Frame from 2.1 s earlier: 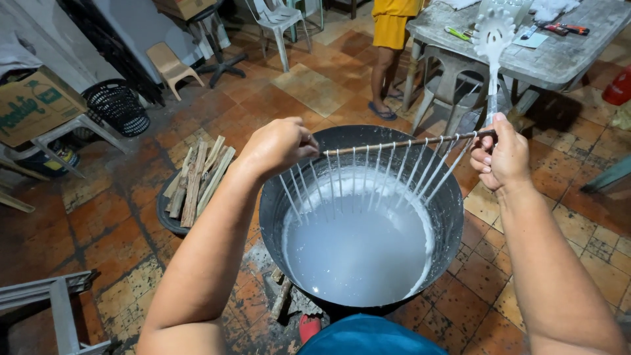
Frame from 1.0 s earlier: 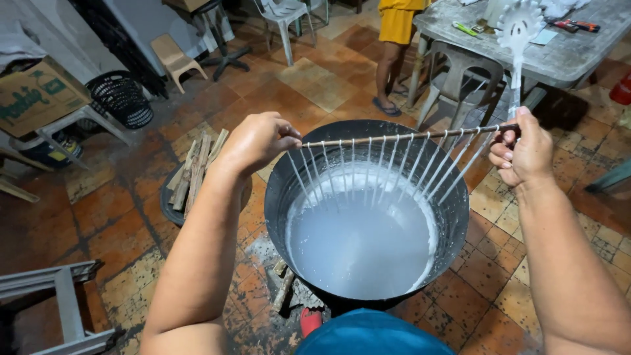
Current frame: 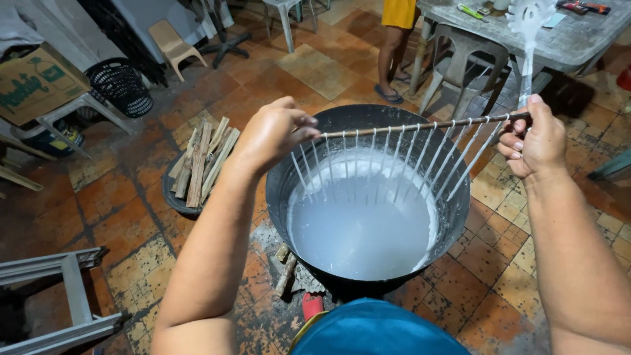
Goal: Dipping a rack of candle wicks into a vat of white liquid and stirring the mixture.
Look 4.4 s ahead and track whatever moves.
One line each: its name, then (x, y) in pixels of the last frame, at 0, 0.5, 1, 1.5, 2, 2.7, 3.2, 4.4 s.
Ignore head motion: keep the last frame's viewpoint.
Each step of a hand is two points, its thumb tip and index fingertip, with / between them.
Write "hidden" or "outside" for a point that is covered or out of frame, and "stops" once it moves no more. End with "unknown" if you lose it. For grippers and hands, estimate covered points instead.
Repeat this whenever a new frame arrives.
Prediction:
wooden rod with hanging candle wicks: (389, 131) (385, 138) (386, 178) (373, 215) (365, 221) (354, 153) (345, 121) (342, 137)
white slotted pasta spoon: (529, 51) (527, 61) (545, 115) (517, 179) (512, 186) (513, 177) (418, 207) hidden
left hand: (321, 136)/(317, 129) (357, 142)/(355, 143) (352, 186)/(343, 182) (351, 219)/(347, 216) (351, 223)/(347, 223) (332, 160)/(328, 158) (323, 133)/(316, 131) (315, 147)/(312, 148)
right hand: (531, 97)/(525, 123) (530, 104)/(515, 127) (529, 151)/(515, 140) (467, 220)/(487, 207) (455, 228)/(479, 216) (485, 235)/(497, 217) (447, 226)/(439, 223) (420, 229)/(424, 234)

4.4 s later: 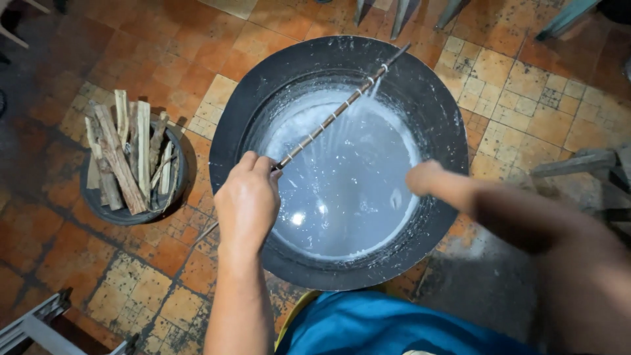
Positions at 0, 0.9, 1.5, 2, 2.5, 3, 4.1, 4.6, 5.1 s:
wooden rod with hanging candle wicks: (308, 141) (300, 144) (305, 129) (312, 132) (324, 128) (338, 178) (294, 116) (249, 16) (241, 25)
white slotted pasta spoon: hidden (381, 218) (358, 194) (320, 222) (350, 231) (389, 239) (399, 216) (427, 187) (483, 68)
left hand: (276, 171)/(271, 171) (270, 174)/(261, 170) (274, 154)/(265, 147) (280, 156)/(274, 151) (293, 154)/(284, 149) (321, 190)/(315, 190) (273, 128)/(270, 130) (203, 40)/(199, 43) (179, 68)/(172, 60)
right hand: (413, 184)/(418, 186) (398, 214)/(401, 214) (381, 199)/(379, 196) (323, 228)/(326, 226) (374, 247)/(376, 241) (422, 267)/(415, 253) (440, 263)/(434, 230) (435, 243)/(420, 218) (491, 116)/(476, 89)

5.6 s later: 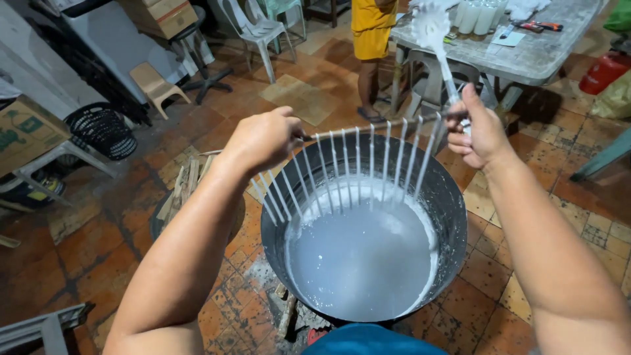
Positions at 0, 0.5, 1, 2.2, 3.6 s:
wooden rod with hanging candle wicks: (333, 135) (347, 148) (350, 153) (360, 227) (345, 162)
white slotted pasta spoon: (445, 65) (459, 65) (461, 77) (517, 160) (572, 290)
left hand: (300, 142)/(299, 138) (310, 149)/(306, 147) (316, 162)/(312, 156) (331, 236)/(329, 233) (319, 175)/(316, 174)
right hand: (471, 84)/(452, 116) (475, 98)/(469, 126) (476, 106)/(472, 133) (509, 195)/(500, 184) outside/(560, 337)

